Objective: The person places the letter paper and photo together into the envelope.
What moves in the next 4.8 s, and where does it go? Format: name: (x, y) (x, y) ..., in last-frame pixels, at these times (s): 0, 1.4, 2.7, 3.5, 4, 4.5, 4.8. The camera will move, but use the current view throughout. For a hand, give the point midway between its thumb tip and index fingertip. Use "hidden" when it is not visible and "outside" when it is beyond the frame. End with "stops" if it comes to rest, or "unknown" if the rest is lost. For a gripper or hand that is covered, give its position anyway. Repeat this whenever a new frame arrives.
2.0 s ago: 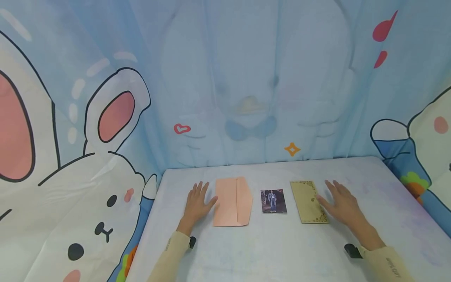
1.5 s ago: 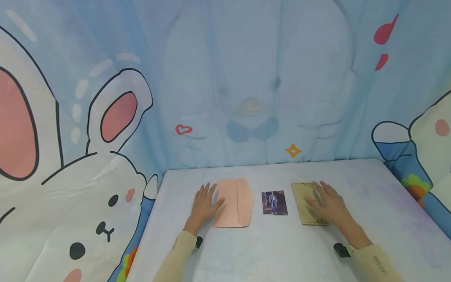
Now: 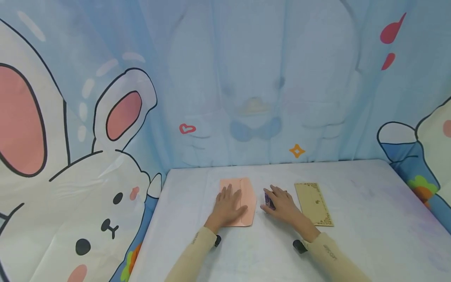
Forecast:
left hand: (255, 196) (255, 196) (253, 203) (253, 200) (252, 206) stops
right hand: (275, 196) (260, 204) (260, 205) unknown

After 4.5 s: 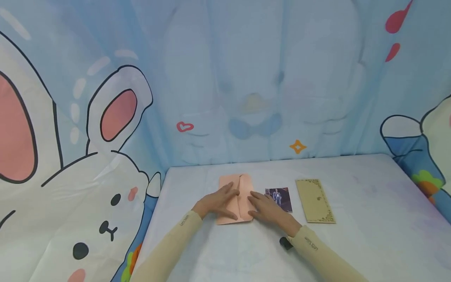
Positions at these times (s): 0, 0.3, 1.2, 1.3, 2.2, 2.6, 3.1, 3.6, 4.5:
right hand: (261, 202) (261, 202) (263, 204) (263, 204) (263, 204) (263, 204) (263, 203) (267, 200) (285, 194)

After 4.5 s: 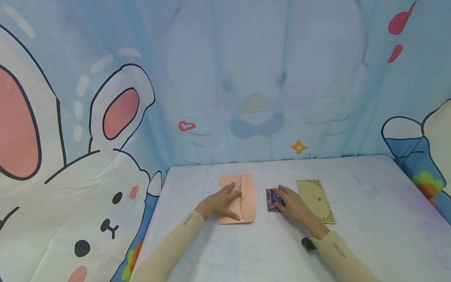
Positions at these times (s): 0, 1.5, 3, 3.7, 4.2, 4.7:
dark photo: (278, 200) (281, 199) (264, 197) (258, 199) (253, 200) (249, 200)
right hand: (286, 194) (300, 189) (283, 186) (278, 188) (273, 188) (268, 188)

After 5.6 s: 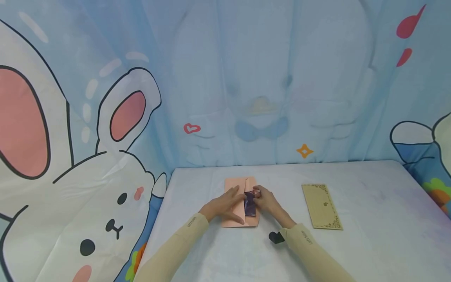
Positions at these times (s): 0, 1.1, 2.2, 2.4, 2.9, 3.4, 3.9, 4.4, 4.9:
right hand: (266, 192) (259, 195) (260, 195) (261, 196) (268, 197) (283, 200) (301, 198) (315, 197) (326, 196)

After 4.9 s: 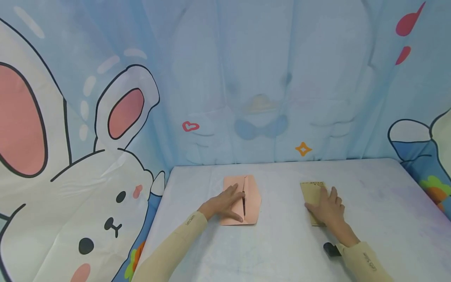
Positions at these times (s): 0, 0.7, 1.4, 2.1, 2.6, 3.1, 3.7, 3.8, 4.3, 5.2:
tan decorated letter paper: (320, 204) (320, 204) (319, 206) (310, 204) (303, 204) (295, 201) (282, 201) (281, 200) (275, 199) (264, 198)
right hand: (324, 194) (336, 191) (342, 195) (333, 194) (326, 193) (317, 190) (304, 190) (302, 189) (296, 187) (285, 186)

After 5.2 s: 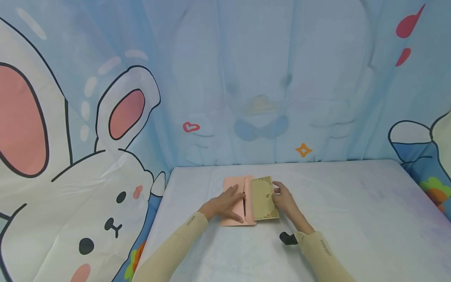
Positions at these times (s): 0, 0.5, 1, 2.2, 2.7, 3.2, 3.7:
tan decorated letter paper: (264, 199) (257, 200) (252, 199) (246, 199) (245, 199) hidden hidden
right hand: (285, 187) (278, 188) (272, 188) (258, 190) stops

